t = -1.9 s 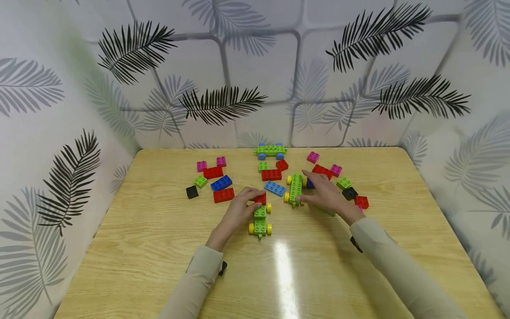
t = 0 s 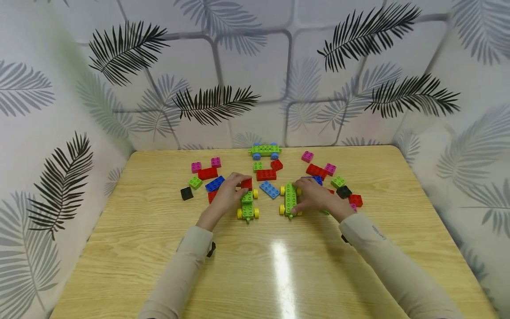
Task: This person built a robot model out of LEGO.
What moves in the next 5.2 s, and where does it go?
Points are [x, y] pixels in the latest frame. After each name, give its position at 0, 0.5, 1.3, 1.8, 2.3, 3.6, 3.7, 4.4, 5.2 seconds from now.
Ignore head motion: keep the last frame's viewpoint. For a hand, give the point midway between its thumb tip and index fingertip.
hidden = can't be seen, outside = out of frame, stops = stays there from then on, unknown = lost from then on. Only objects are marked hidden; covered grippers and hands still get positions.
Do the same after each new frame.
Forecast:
green LEGO car base with yellow wheels: [290, 200] [290, 205] [291, 213] [291, 219] [292, 222] [292, 224] stops
pink square LEGO brick: [353, 207] [353, 207] [353, 207] [353, 207] [353, 207] [353, 207] [353, 207] [349, 213] [326, 211]
left hand: [251, 181] [269, 185] [286, 210] [287, 213] [288, 215] stops
right hand: [289, 194] [290, 198] [290, 206] [291, 211] [291, 214] [325, 197] [337, 199] [341, 210] [319, 208]

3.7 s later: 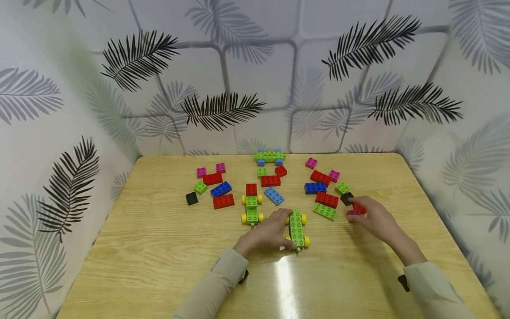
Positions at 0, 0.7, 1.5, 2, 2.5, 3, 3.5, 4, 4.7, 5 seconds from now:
pink square LEGO brick: [353, 214] [354, 219] [331, 216] [302, 220] [299, 219] stops
right hand: [342, 205] [346, 215] [324, 213] [298, 216] stops

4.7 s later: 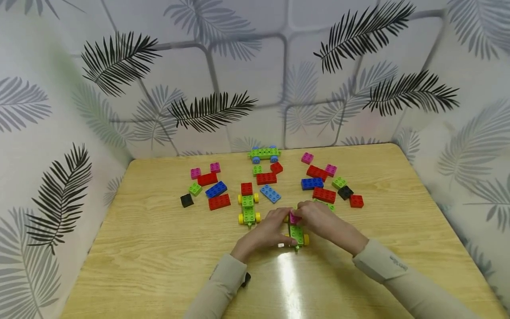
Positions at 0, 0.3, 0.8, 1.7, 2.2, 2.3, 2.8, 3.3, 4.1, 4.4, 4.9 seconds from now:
lime green flat LEGO plate: [326, 206] [326, 206] [326, 206] [326, 206] [322, 206] [322, 206] [317, 212] [315, 213] [300, 216] stops
right hand: [294, 216] [294, 215] [294, 215] [306, 205] [320, 206] [320, 207] [312, 209] [308, 207] [294, 212] stops

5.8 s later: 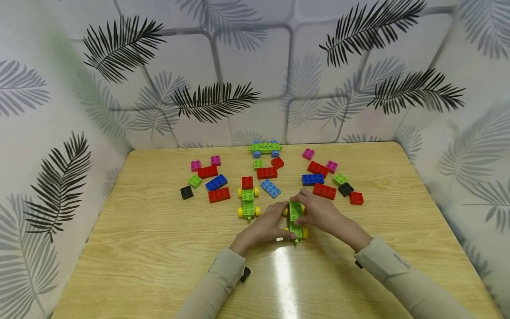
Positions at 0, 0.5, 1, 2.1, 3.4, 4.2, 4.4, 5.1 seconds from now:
red square LEGO brick: [356, 198] [356, 198] [356, 198] [356, 199] [302, 204] [297, 204] stops
right hand: [291, 209] [291, 209] [291, 208] [348, 195] [299, 203] [295, 202] stops

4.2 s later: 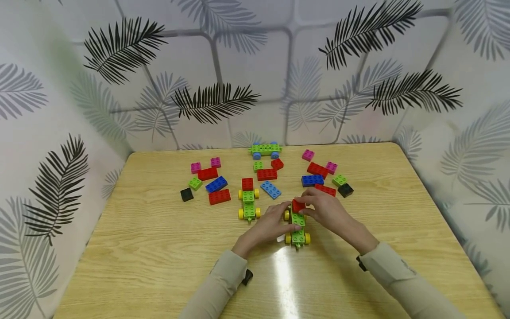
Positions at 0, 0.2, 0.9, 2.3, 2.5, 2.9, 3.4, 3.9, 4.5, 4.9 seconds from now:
green LEGO car base with yellow wheels: [297, 229] [297, 229] [297, 228] [298, 229] [297, 229] [298, 228] [297, 219] [296, 199] [295, 192] [295, 192]
lime green flat LEGO plate: [298, 215] [298, 215] [298, 215] [298, 215] [297, 216] [298, 215] [297, 207] [295, 187] [295, 180] [295, 180]
red square LEGO brick: [298, 205] [298, 205] [298, 204] [298, 204] [297, 205] [298, 204] [297, 196] [294, 178] [294, 171] [294, 171]
light blue flat LEGO plate: [271, 190] [271, 190] [271, 190] [271, 190] [271, 190] [271, 190] [271, 190] [271, 190] [274, 196] [279, 212]
right hand: [296, 203] [296, 204] [295, 203] [295, 205] [295, 206] [295, 205] [294, 197] [291, 178] [303, 176] [318, 190]

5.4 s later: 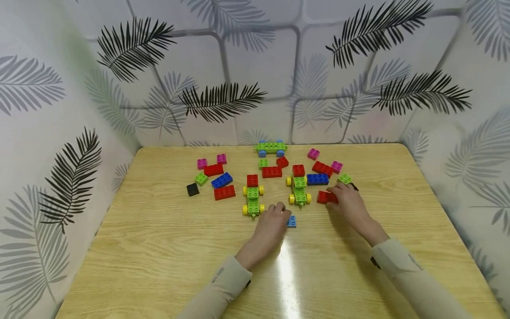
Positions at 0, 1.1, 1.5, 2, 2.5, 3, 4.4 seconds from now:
long red LEGO brick: [328, 198] [300, 224] [300, 224] [299, 224] [299, 224] [299, 225] [295, 225]
right hand: [322, 195] [293, 220] [291, 220] [291, 221] stops

